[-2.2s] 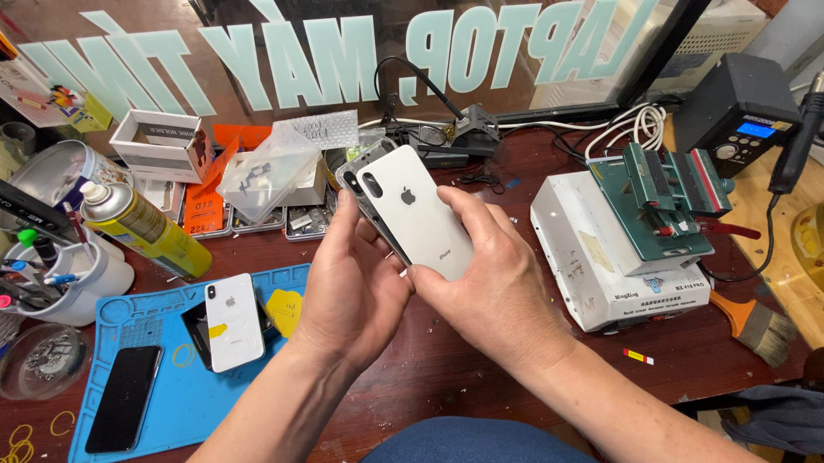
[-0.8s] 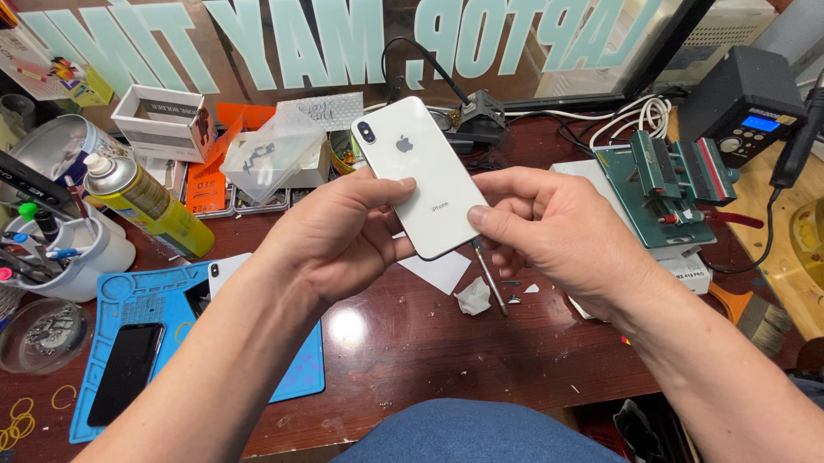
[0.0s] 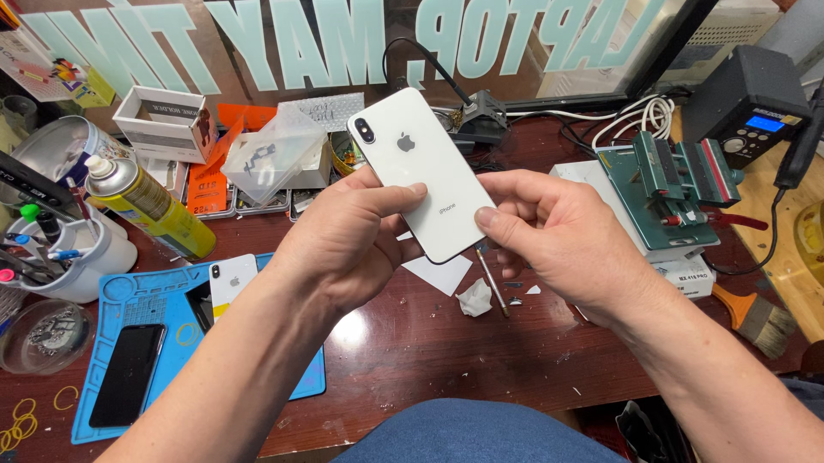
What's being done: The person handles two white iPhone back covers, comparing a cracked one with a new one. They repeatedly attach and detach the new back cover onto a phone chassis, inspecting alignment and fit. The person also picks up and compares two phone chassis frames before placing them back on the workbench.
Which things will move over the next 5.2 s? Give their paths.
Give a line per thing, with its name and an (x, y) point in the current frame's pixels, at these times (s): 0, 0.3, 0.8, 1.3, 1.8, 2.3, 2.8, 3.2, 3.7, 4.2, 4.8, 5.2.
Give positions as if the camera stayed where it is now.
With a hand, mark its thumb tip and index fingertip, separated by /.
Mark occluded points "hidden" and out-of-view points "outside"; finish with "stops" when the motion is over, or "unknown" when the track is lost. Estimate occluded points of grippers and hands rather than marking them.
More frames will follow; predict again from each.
new white iPhone back cover: (422, 176) (422, 173) (421, 176) (426, 186) (424, 194) (435, 170) (435, 172) (434, 181) (433, 195) (428, 192) (401, 210) (396, 213)
left hand: (421, 185)/(428, 162) (415, 180)/(419, 157) (415, 181)/(417, 162) (418, 209)/(428, 179) (401, 180)/(423, 180) (442, 226)/(446, 207) (445, 239)/(446, 215) (419, 204)/(404, 178) (409, 210)/(402, 185) (396, 189)/(404, 170) (369, 203)/(405, 158) (378, 214)/(407, 173)
right hand: (481, 216)/(468, 189) (507, 188)/(468, 188) (486, 214)/(470, 190) (518, 187)/(475, 192) (495, 212)/(470, 210) (500, 204)/(479, 188) (492, 220)/(474, 200) (486, 227)/(475, 199) (483, 230)/(471, 225) (486, 230)/(463, 226) (463, 241)/(437, 244) (412, 266)/(416, 198)

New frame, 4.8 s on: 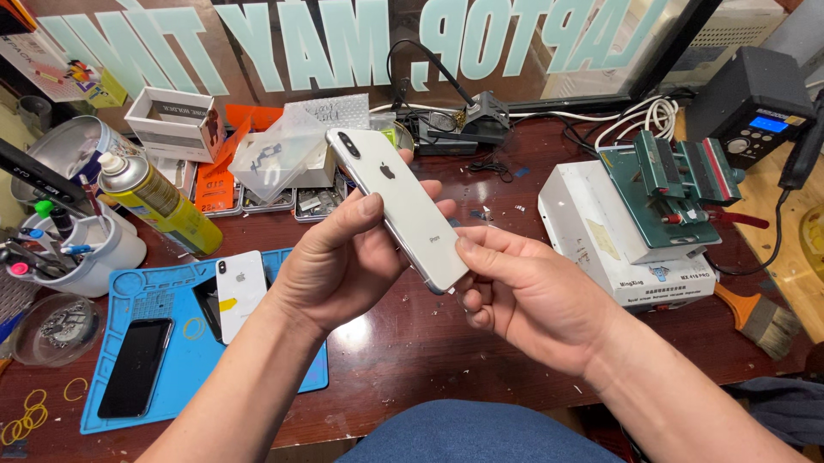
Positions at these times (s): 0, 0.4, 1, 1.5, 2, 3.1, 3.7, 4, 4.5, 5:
new white iPhone back cover: (403, 208) (399, 211) (393, 233) (383, 241) (409, 222) hidden hidden hidden hidden hidden
open iPhone chassis with yellow-taped top edge: (393, 231) (388, 228) hidden hidden hidden (456, 189) (459, 191) (475, 179) (434, 190) (415, 204)
left hand: (372, 201)/(408, 158) (380, 213)/(409, 173) (334, 204)/(411, 188) (332, 195)/(409, 187) (359, 191)/(420, 181) (393, 192)/(399, 180) (377, 178)/(403, 184) (347, 185)/(360, 186) (412, 164)/(409, 142) (396, 176)/(405, 163)
right hand: (465, 240)/(439, 242) (413, 262)/(418, 197) (418, 193)/(416, 141) (407, 190)/(406, 143) (418, 185)/(433, 129) (488, 192)/(442, 193) (514, 176)/(443, 185) (521, 174)/(463, 182) (445, 224)/(424, 185) (424, 252)/(419, 199)

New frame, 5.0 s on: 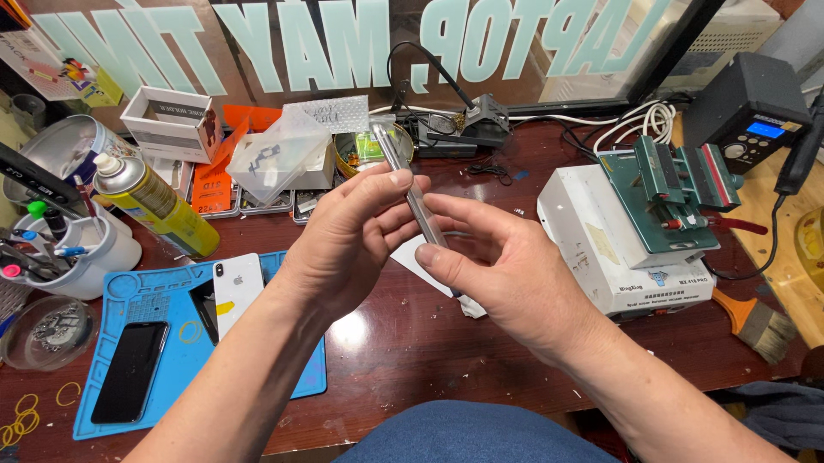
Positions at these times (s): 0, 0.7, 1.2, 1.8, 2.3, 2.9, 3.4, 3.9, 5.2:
new white iPhone back cover: hidden hidden hidden (606, 203) (599, 217) hidden hidden hidden (349, 279)
open iPhone chassis with yellow-taped top edge: (416, 206) (485, 217) (574, 214) (588, 211) (583, 230) (536, 200) (508, 227) (535, 239) hidden
left hand: (397, 179)/(405, 164) (486, 200)/(489, 209) (582, 200)/(566, 193) (605, 202)/(581, 173) (600, 220)/(579, 194) (518, 200)/(503, 173) (488, 220)/(503, 221) (516, 228)/(528, 232) (364, 291)/(338, 282)
right hand: (425, 255)/(420, 201) (490, 245)/(476, 218) (598, 243)/(556, 209) (626, 253)/(579, 203) (617, 264)/(571, 201) (578, 216)/(532, 210) (543, 235)/(513, 227) (576, 250)/(545, 237) (434, 276)/(426, 286)

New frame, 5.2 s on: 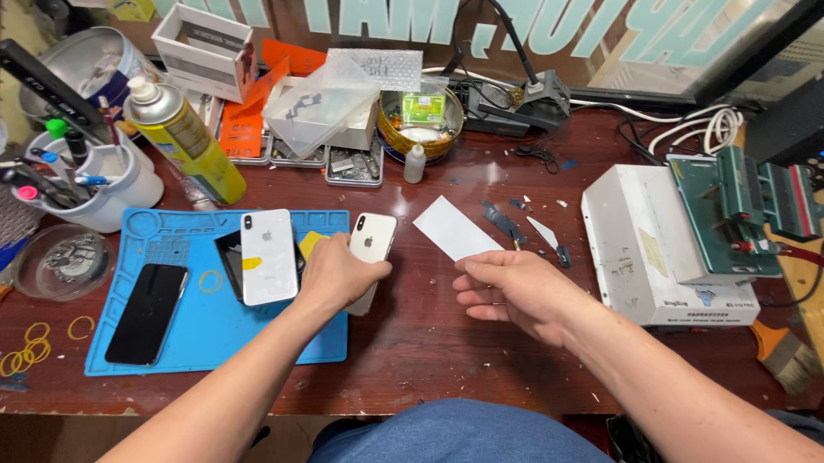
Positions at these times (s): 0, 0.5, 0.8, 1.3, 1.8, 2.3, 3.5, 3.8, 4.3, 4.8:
new white iPhone back cover: (371, 251) (383, 258) (362, 271) stops
cracked white iPhone housing with yellow tape tab: (268, 256) (268, 256) (268, 256) (268, 256) (261, 249) (221, 234) outside outside outside outside
backless iPhone with black screen and copper coil: (147, 314) (147, 314) (147, 314) (161, 292) (176, 306) (179, 306) outside outside outside outside
left hand: (385, 266)/(357, 252) (397, 287)/(363, 251) (365, 249)/(342, 230) (187, 293)/(164, 287) (187, 301)/(136, 268) (184, 323)/(154, 250) outside outside outside outside
right hand: (466, 263)/(455, 271) (477, 270)/(468, 276) (411, 262)/(405, 269) (308, 256)/(314, 245) (254, 268)/(286, 197) (227, 244)/(274, 190) outside outside outside outside

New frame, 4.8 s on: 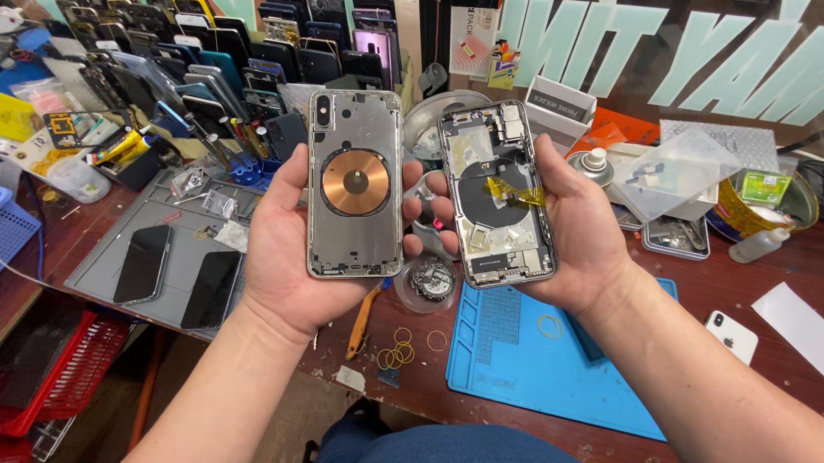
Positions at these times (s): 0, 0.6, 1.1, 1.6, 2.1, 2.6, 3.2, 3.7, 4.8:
cracked white iPhone housing with yellow tape tab: (498, 194) (262, 159) (228, 148) (229, 130) (257, 145) (250, 125) (186, 109) (153, 104) (278, 143)
backless iPhone with black screen and copper coil: (355, 184) (142, 131) (89, 115) (115, 114) (122, 130) (137, 138) (137, 126) (134, 129) (103, 157)
left hand: (301, 149)/(390, 146) (177, 111)/(254, 131) (149, 97)/(215, 121) (174, 90)/(248, 109) (192, 99)/(265, 118) (188, 106)/(257, 118) (181, 97)/(258, 116) (186, 101)/(252, 120) (123, 131)/(196, 148)
right hand: (548, 132)/(452, 148) (388, 121)/(304, 141) (357, 111)/(282, 125) (333, 95)/(315, 113) (344, 113)/(327, 137) (338, 122)/(356, 101) (304, 133)/(318, 112) (284, 138)/(291, 112) (335, 121)/(324, 128)

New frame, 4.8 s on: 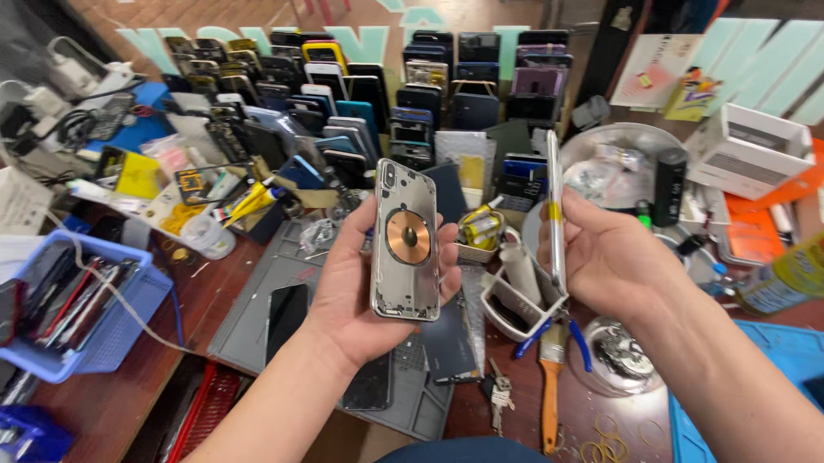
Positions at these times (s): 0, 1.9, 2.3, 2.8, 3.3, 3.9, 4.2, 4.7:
cracked white iPhone housing with yellow tape tab: (555, 215) hidden (160, 115) (172, 124) hidden hidden hidden hidden
backless iPhone with black screen and copper coil: (407, 239) (149, 131) (163, 138) (178, 144) hidden hidden hidden hidden
left hand: (369, 199)/(433, 214) (166, 143)/(128, 119) (173, 150)/(137, 128) (168, 150)/(155, 136) (203, 112)/(205, 121) (217, 135)/(212, 129) (207, 129)/(201, 116) (205, 129)/(198, 115)

